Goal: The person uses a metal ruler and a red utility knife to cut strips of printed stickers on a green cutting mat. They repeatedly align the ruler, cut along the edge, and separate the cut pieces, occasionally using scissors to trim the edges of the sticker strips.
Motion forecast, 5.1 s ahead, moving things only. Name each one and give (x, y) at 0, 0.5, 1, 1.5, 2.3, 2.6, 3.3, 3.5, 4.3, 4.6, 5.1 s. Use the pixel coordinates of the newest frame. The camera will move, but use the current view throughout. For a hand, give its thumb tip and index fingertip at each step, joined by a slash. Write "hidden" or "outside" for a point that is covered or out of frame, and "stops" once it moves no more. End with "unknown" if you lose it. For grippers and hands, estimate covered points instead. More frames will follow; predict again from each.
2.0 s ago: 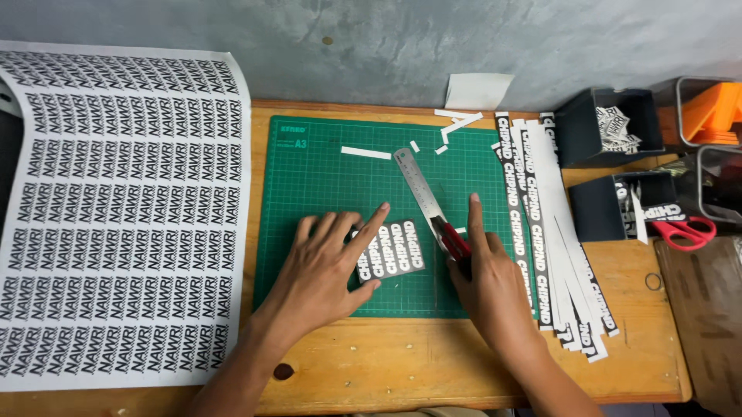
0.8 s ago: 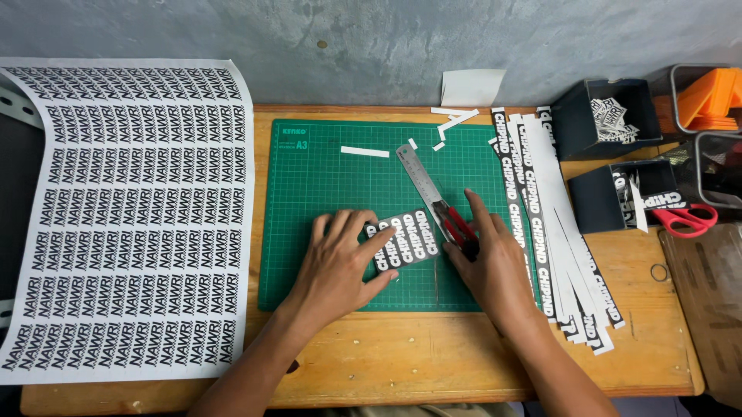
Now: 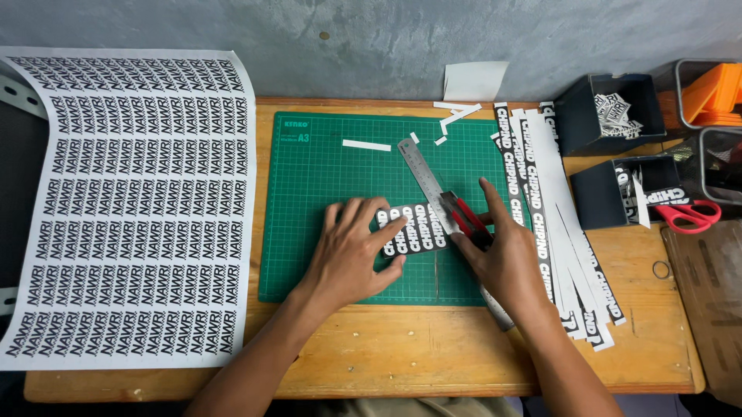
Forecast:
metal ruler: (453, 232) (434, 245) (433, 246) (416, 256) (404, 232) (403, 229) stops
red utility knife: (466, 220) (450, 234) (456, 230) (446, 241) (445, 204) (444, 205) (434, 217) (434, 217) (436, 213) (451, 217) (449, 217)
small CHIPIND sticker sheet: (412, 229) (412, 225) (405, 227) (394, 228) (385, 219) (384, 219) (385, 217) (385, 216) (379, 201) (379, 199) (381, 194)
left hand: (399, 257)/(404, 221) (411, 255)/(407, 207) (403, 257)/(404, 213) (396, 257)/(398, 215) (389, 242)/(380, 183) (381, 245)/(386, 194) (379, 247)/(391, 212) (376, 249)/(383, 205) (380, 234)/(386, 198) (421, 253)/(389, 189) (419, 249)/(390, 180)
right hand: (455, 239)/(483, 181) (441, 251)/(450, 197) (451, 252)/(462, 199) (443, 261)/(448, 209) (412, 243)/(446, 174) (414, 245)/(448, 175) (408, 262)/(431, 188) (410, 262)/(431, 188) (406, 255)/(435, 180) (430, 254)/(457, 184) (431, 259)/(455, 187)

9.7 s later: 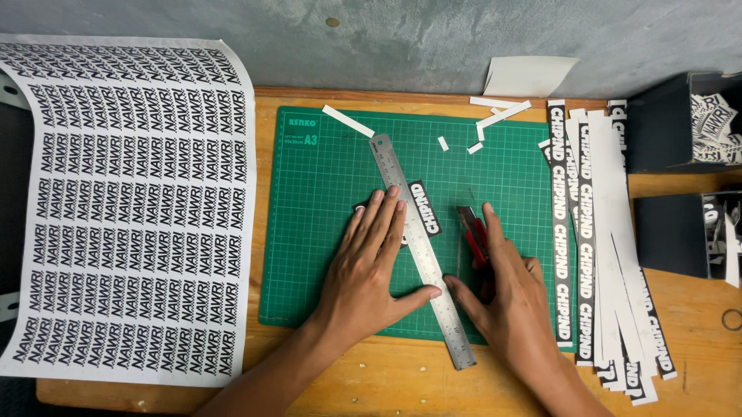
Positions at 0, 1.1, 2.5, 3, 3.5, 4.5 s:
red utility knife: (477, 242) (477, 241) (464, 228) (427, 215) (421, 211) (514, 196)
small CHIPIND sticker sheet: (397, 217) (396, 216) (394, 221) (387, 220) (383, 219) (380, 224)
left hand: (443, 289)/(406, 204) (444, 290)/(407, 204) (442, 295)/(407, 221) (437, 296)/(407, 228) (437, 294)/(408, 235) (410, 271)/(409, 221)
right hand: (449, 283)/(489, 209) (450, 282)/(488, 208) (454, 254)/(466, 207) (426, 233)/(423, 184) (429, 227)/(417, 186) (501, 215)/(509, 184)

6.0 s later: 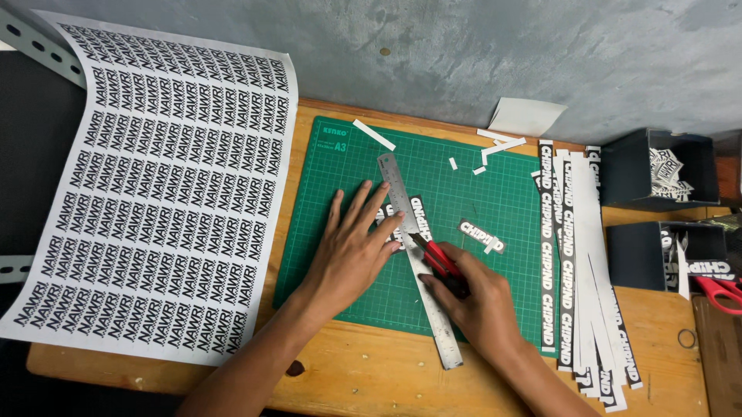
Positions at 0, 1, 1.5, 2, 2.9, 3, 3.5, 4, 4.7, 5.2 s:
red utility knife: (441, 261) (426, 278) (426, 278) (427, 279) (427, 277) (427, 277) (427, 277) (427, 277) (438, 228) (424, 226)
left hand: (398, 245)/(402, 218) (417, 274)/(404, 203) (419, 272)/(404, 203) (420, 271)/(404, 204) (421, 272)/(404, 203) (420, 273)/(404, 204) (421, 272)/(404, 203) (420, 272)/(404, 203) (422, 280)/(409, 233) (420, 286)/(409, 240)
right hand: (424, 280)/(435, 250) (419, 298)/(426, 266) (421, 299)/(427, 268) (421, 299)/(428, 268) (422, 298)/(427, 266) (422, 298)/(428, 266) (422, 298)/(428, 266) (422, 298)/(428, 266) (436, 249)/(441, 208) (428, 242)/(423, 201)

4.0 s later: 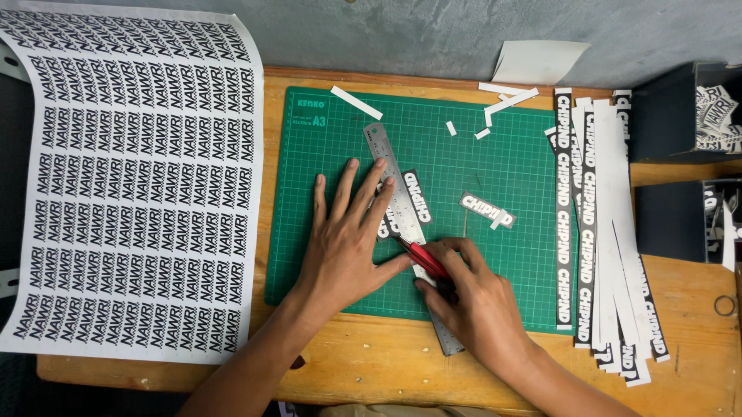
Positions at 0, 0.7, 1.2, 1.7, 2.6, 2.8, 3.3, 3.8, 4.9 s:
red utility knife: (425, 261) (433, 207) (419, 204) (435, 259) (436, 229) (435, 229) (435, 229) (447, 221) (412, 201)
small CHIPIND sticker sheet: (398, 205) (394, 204) (390, 205) (392, 207) (391, 207) (392, 205) (392, 207) (387, 212) (384, 214)
single CHIPIND sticker: hidden hidden hidden hidden hidden hidden hidden (419, 190) (406, 198)
left hand: (418, 256)/(394, 181) (419, 264)/(401, 214) (418, 270)/(402, 222) (427, 267)/(404, 208) (422, 254)/(398, 179) (421, 252)/(397, 180) (417, 256)/(393, 183) (417, 256)/(392, 185) (410, 261)/(390, 191)
right hand: (421, 283)/(426, 248) (432, 231)/(436, 184) (424, 222)/(416, 177) (450, 290)/(437, 245) (440, 254)/(438, 215) (442, 255)/(440, 211) (443, 255)/(440, 211) (449, 246)/(451, 202) (416, 227)/(415, 185)

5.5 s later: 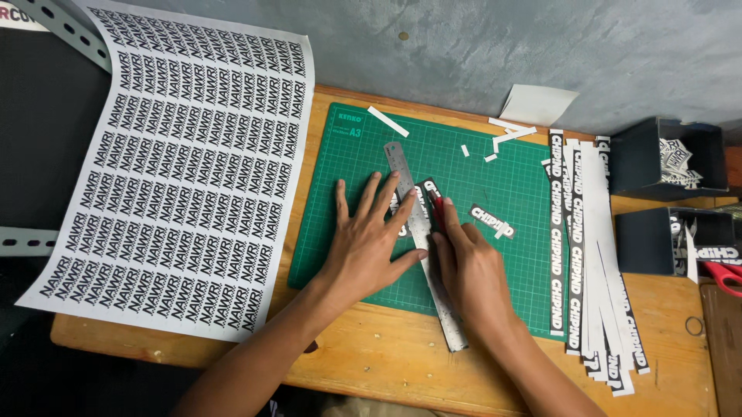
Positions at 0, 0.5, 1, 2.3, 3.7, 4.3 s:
red utility knife: (438, 212) (435, 205) (436, 201) (435, 201) (454, 206) (449, 207)
single CHIPIND sticker: (434, 198) (449, 184) stops
right hand: (438, 237)/(445, 202) (436, 228)/(439, 192) (439, 225)/(438, 190) (445, 227)/(436, 191) (451, 246)/(462, 191) (429, 256)/(457, 193)

